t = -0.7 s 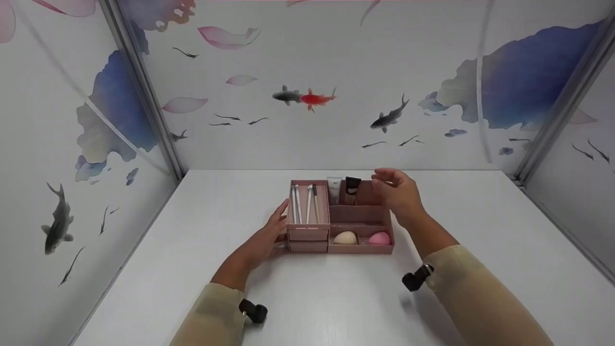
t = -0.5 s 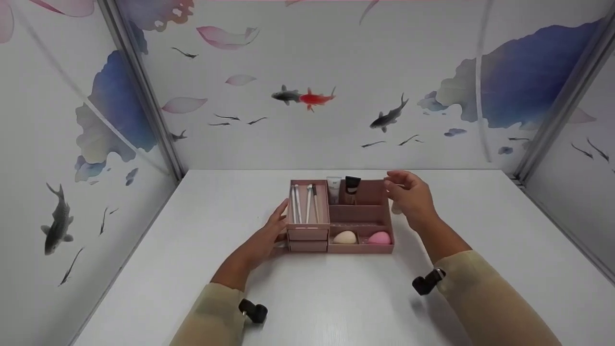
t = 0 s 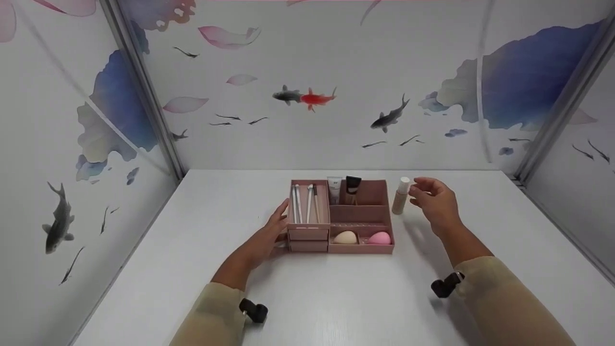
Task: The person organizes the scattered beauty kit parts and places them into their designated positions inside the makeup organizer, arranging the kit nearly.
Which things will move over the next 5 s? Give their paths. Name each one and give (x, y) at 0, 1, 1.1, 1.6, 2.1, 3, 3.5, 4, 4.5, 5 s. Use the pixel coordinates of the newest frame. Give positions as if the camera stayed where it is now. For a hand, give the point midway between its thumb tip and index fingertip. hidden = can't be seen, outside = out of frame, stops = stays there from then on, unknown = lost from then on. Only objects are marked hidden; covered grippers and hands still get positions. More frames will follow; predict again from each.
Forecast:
beige foundation bottle with white cap: (401, 196) (401, 196) (401, 196) (404, 190) (405, 188) (388, 184) (379, 179) (374, 184) (374, 192) (372, 195)
right hand: (414, 184) (406, 187) (405, 187) (408, 183) (410, 176) (392, 173) (383, 169) (378, 173) (379, 181) (377, 188)

